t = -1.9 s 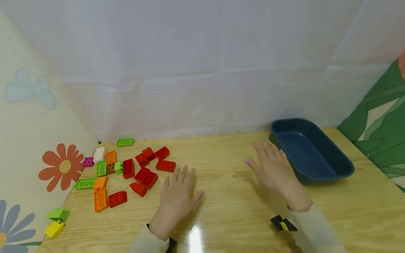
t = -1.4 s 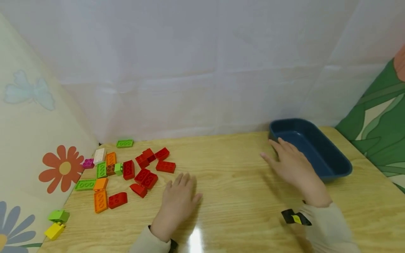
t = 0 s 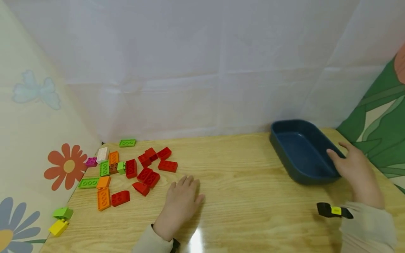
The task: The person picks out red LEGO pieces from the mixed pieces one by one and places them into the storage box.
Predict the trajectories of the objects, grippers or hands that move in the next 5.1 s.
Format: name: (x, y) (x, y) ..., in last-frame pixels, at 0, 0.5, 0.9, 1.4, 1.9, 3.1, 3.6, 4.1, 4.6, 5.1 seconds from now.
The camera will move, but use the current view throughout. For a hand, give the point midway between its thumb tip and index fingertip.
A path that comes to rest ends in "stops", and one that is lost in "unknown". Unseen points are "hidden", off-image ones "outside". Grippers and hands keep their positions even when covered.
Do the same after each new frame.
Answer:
dark blue storage box: (309, 151) (308, 151) (308, 152) (296, 152) (281, 152) (243, 154) stops
left hand: (210, 188) (210, 187) (211, 189) (211, 189) (210, 187) (202, 185) (178, 176) (137, 186) (130, 198) (130, 196)
right hand: (344, 144) (352, 154) (354, 157) (339, 156) (319, 159) (279, 160) stops

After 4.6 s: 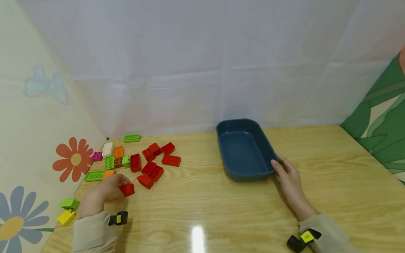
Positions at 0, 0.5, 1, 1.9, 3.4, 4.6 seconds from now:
red rounded LEGO brick: (126, 190) (128, 187) (119, 170) (155, 145) (242, 157) (248, 166)
left hand: (135, 191) (135, 189) (130, 172) (164, 146) (250, 158) (257, 164)

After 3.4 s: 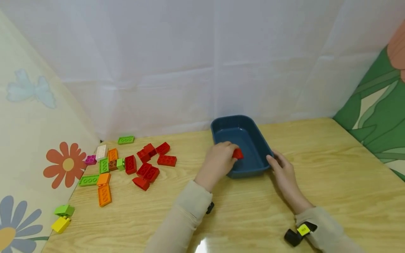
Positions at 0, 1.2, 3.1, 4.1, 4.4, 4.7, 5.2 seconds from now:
red rounded LEGO brick: (237, 154) (243, 163) (240, 163) stops
left hand: (246, 154) (253, 161) (204, 160) (164, 173) (155, 176) (152, 181) (153, 184)

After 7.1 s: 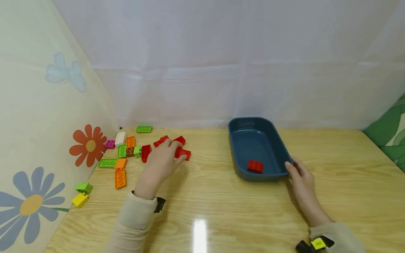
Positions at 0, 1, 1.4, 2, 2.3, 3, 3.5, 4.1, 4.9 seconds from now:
red rounded LEGO brick: (179, 153) (213, 157) (235, 156) (249, 157) (249, 158) (249, 156) (250, 153) (250, 155) hidden
left hand: (192, 153) (224, 157) (247, 157) (261, 158) (261, 159) (261, 157) stops

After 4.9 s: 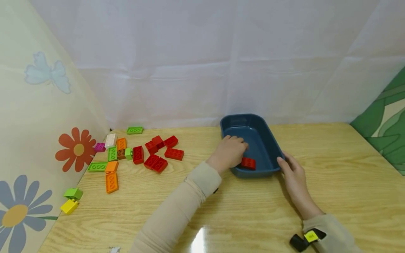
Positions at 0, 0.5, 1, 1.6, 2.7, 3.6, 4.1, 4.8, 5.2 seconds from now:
left hand: (253, 152) (256, 142) (254, 140) (242, 139) (203, 143) (160, 142) (152, 149) (150, 152) (148, 152)

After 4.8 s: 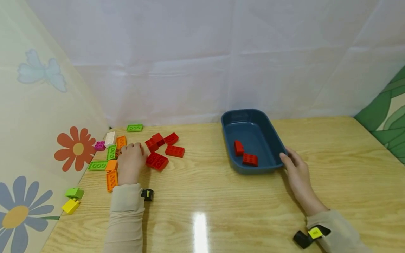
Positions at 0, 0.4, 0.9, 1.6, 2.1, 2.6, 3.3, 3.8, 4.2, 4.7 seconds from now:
dark blue storage box: (253, 141) (253, 140) (253, 141) (253, 141) (253, 141) (254, 140) (249, 144) stops
red LEGO brick: (142, 150) (141, 150) (142, 149) (141, 147) (140, 142) (141, 138) (146, 135) (156, 132) (168, 130) (189, 130)
left hand: (151, 151) (148, 151) (151, 149) (150, 147) (150, 140) (149, 138) (154, 135) (164, 132) (176, 132) (197, 135)

